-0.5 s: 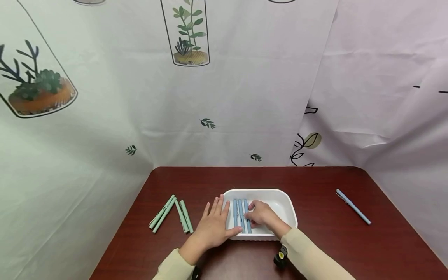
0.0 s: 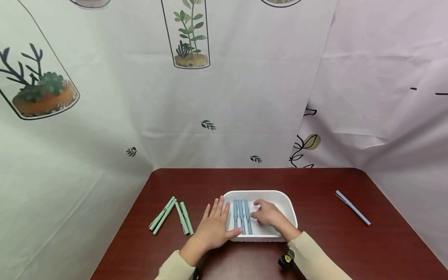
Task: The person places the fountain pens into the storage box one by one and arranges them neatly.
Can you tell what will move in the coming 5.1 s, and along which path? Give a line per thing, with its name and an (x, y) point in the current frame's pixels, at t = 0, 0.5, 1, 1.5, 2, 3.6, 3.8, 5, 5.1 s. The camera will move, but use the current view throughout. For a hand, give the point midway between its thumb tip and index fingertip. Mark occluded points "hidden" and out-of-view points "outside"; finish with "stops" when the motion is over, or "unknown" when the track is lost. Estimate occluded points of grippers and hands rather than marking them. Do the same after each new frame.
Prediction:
light blue fountain pen: (353, 208) (353, 208) (353, 208) (353, 208) (353, 208) (352, 207) (351, 207) (344, 207) (342, 207)
right hand: (250, 213) (268, 212) (298, 205) (321, 195) (338, 194) (347, 202) (348, 202) (344, 201) (342, 200)

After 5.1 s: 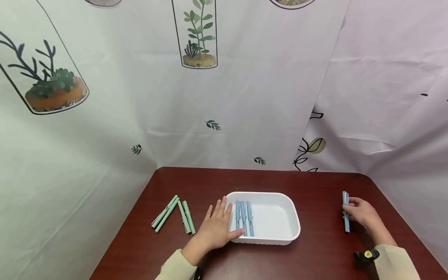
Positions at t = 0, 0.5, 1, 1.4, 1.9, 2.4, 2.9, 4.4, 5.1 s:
light blue fountain pen: (346, 212) (329, 209) (315, 204) (304, 204) (295, 206) (289, 203) (283, 204) (271, 209) (264, 212)
right hand: (347, 205) (330, 201) (314, 195) (303, 197) (293, 198) (287, 196) (281, 196) (268, 203) (261, 205)

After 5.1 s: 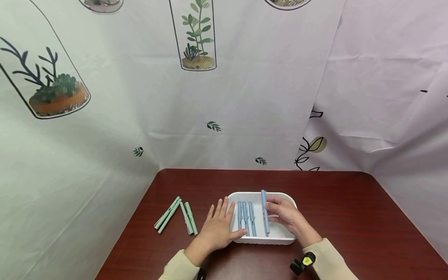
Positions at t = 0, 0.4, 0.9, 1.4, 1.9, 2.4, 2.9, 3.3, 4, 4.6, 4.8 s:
light blue fountain pen: (265, 212) (264, 214) (262, 216) (260, 219) stops
right hand: (262, 205) (260, 209) (258, 214) (257, 219) (258, 219) (260, 214) (266, 209) (272, 206) (286, 203) (290, 213) (288, 215)

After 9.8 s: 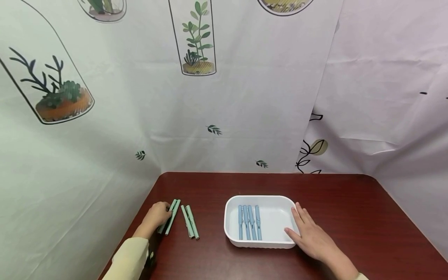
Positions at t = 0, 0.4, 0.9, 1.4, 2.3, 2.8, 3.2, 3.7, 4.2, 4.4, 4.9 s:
light green fountain pen: (167, 216) (165, 216) (164, 216) (171, 215) (191, 212) (200, 214) (210, 213) (221, 210) (230, 208) (235, 206) (241, 207)
left hand: (165, 212) (162, 212) (162, 212) (171, 211) (190, 215) (200, 216) (204, 217) (213, 213) (227, 203) (231, 198) (238, 197)

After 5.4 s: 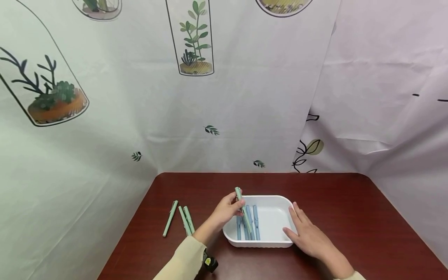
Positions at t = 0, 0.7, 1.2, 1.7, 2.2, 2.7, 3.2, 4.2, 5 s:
light green fountain pen: (244, 210) (251, 210) (257, 210) (261, 212) (264, 215) (272, 218) (277, 220) stops
left hand: (242, 199) (248, 197) (253, 196) (259, 198) (261, 202) (270, 208) (275, 213) (277, 219) (274, 222)

